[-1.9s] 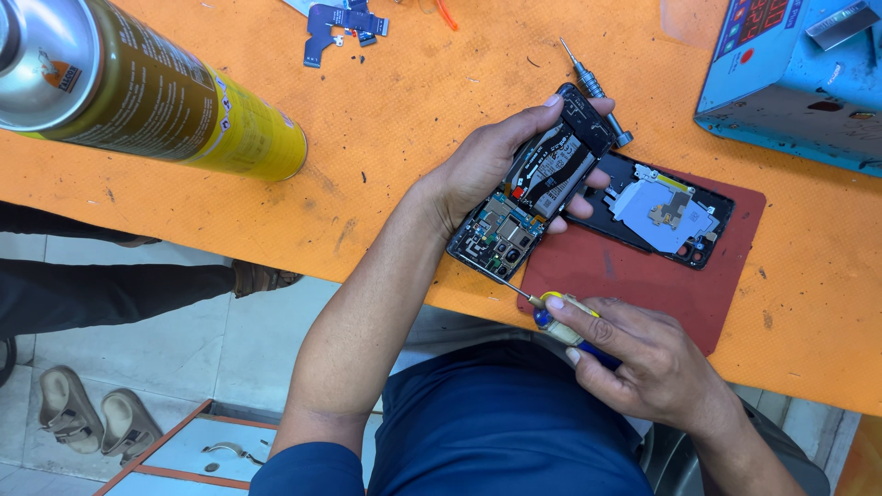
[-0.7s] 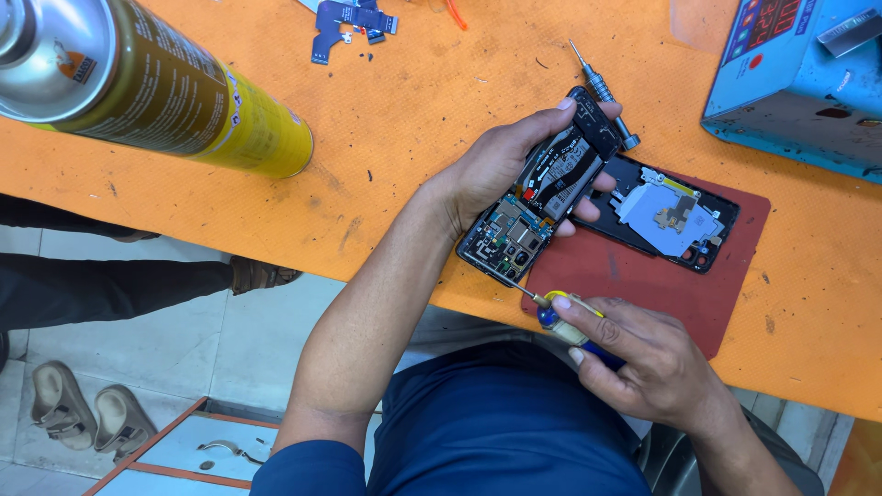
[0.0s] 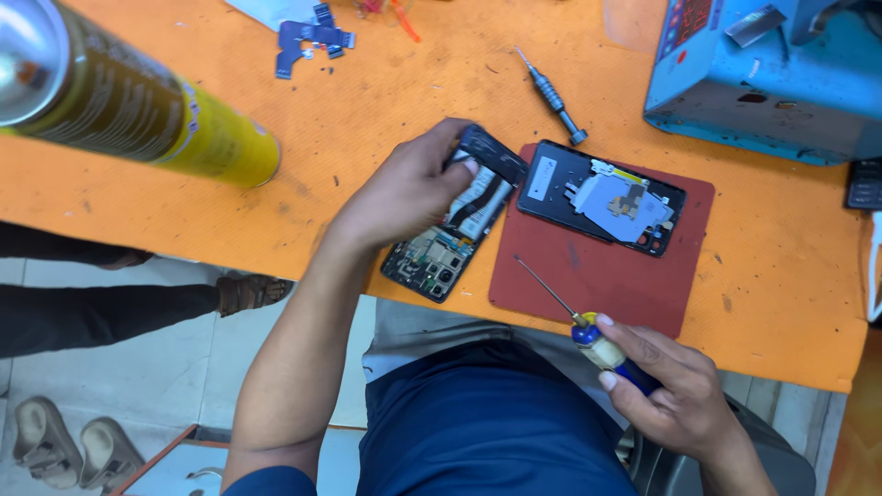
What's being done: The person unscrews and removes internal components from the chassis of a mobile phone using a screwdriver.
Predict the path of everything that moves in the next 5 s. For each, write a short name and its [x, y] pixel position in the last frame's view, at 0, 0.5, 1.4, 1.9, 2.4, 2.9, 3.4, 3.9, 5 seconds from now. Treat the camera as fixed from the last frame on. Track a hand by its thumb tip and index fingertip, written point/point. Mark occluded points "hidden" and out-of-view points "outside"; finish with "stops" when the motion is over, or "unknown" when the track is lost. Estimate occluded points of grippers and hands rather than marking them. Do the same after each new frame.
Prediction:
opened phone chassis: [455, 216] [459, 216] [459, 216] [484, 202] [600, 295] [587, 293] stops
blue and yellow electric screwdriver: [602, 351] [590, 418] [654, 287] [658, 239] [767, 332] [640, 411] [585, 385] [581, 387] [582, 393]
left hand: [469, 162]/[478, 136] [491, 398]/[477, 383] [447, 280]/[409, 215] [493, 249]/[450, 167] [569, 340]/[571, 236] [534, 360]/[517, 262] [534, 360]/[496, 273] stops
right hand: [607, 379]/[602, 322] [622, 450]/[580, 396] [655, 323]/[671, 254] [654, 271]/[681, 202] [759, 365]/[797, 299] [643, 445]/[646, 378] [593, 422]/[587, 353] [590, 420]/[581, 351] [590, 428]/[582, 360]

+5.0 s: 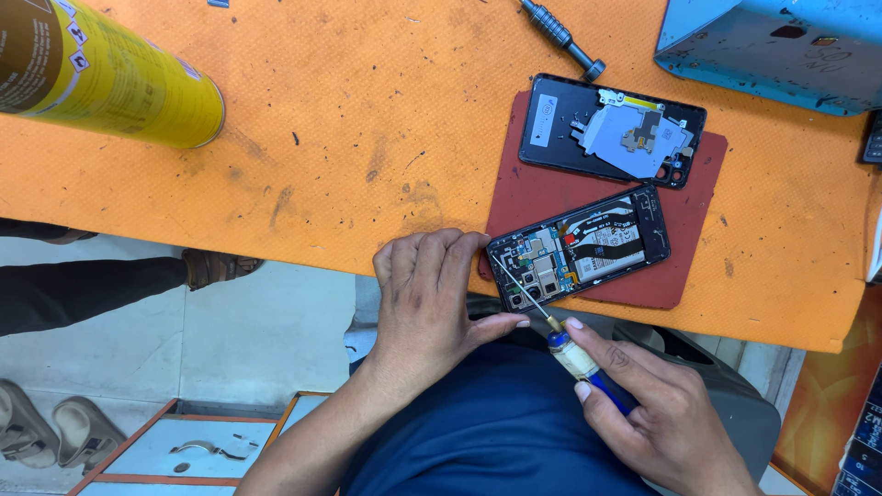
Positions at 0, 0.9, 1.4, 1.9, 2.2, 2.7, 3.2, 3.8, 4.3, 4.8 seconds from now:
blue and yellow electric screwdriver: [573, 358] [573, 360] [575, 365] [575, 366] [580, 370] [585, 373] [586, 374] [587, 377] [609, 368] [574, 349]
right hand: [582, 393]/[574, 324] [581, 394]/[574, 327] [584, 400]/[575, 334] [587, 401]/[575, 334] [590, 403]/[578, 336] [596, 408]/[582, 341] [597, 409]/[583, 342] [596, 411]/[589, 345] [610, 401]/[616, 336] [585, 389]/[574, 316]

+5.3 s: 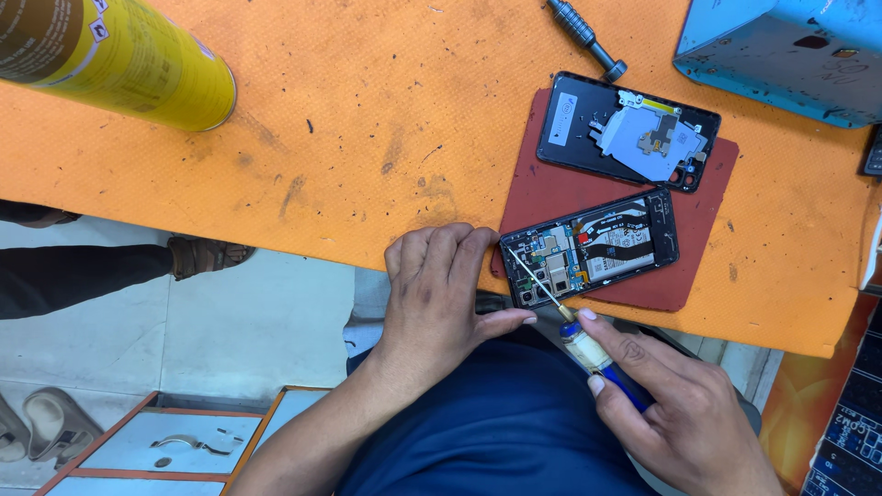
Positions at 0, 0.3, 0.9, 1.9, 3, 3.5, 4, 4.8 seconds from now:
blue and yellow electric screwdriver: [586, 350] [586, 353] [587, 354] [588, 356] [583, 355] [586, 361] [596, 380] [598, 384]
right hand: [597, 386]/[585, 314] [598, 392]/[587, 319] [600, 395]/[588, 322] [601, 397]/[590, 322] [595, 396]/[589, 322] [598, 400]/[588, 327] [608, 416]/[595, 346] [609, 423]/[598, 353]

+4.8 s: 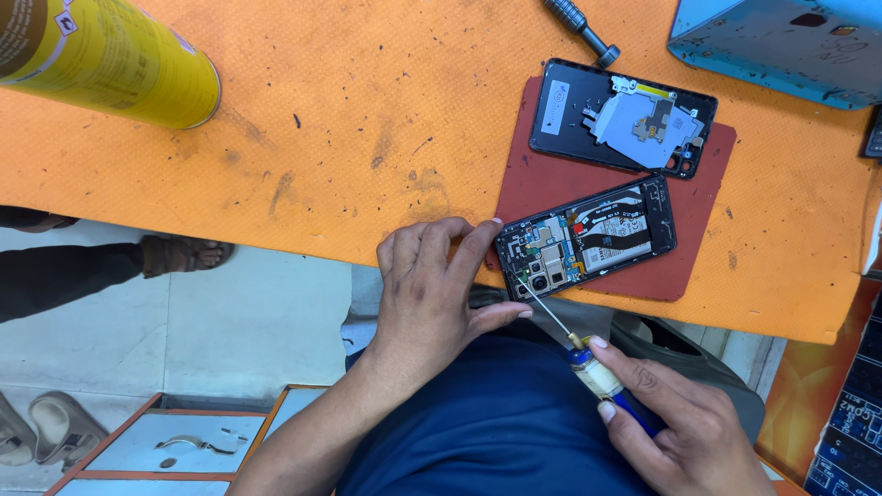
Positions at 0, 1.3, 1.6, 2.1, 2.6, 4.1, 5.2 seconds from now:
blue and yellow electric screwdriver: [597, 376] [575, 378] [578, 380] [578, 380] [579, 377] [588, 418] [589, 432]
left hand: [527, 320]/[492, 224] [526, 315]/[494, 224] [527, 316]/[494, 223] [526, 315]/[496, 222] [524, 316]/[492, 222] [480, 400]/[466, 392] [467, 398]/[453, 399]
right hand: [608, 415]/[596, 344] [580, 408]/[588, 350] [581, 410]/[590, 353] [583, 409]/[594, 354] [585, 409]/[591, 348] [631, 465]/[574, 417] [629, 484]/[574, 430]

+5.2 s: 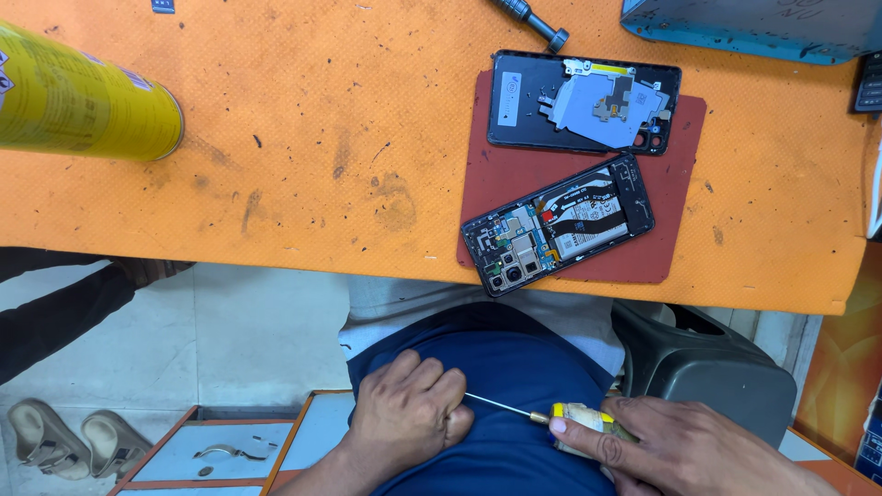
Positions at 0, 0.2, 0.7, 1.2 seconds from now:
blue and yellow electric screwdriver: [580, 428] [584, 426] [598, 381] [571, 374]
left hand: [455, 399]/[440, 402] [454, 399]/[441, 399] [427, 336]/[410, 334] [495, 310]/[461, 218]
right hand: [624, 480]/[562, 427] [625, 473]/[570, 428] [617, 416]/[605, 353] [584, 410]/[575, 346]

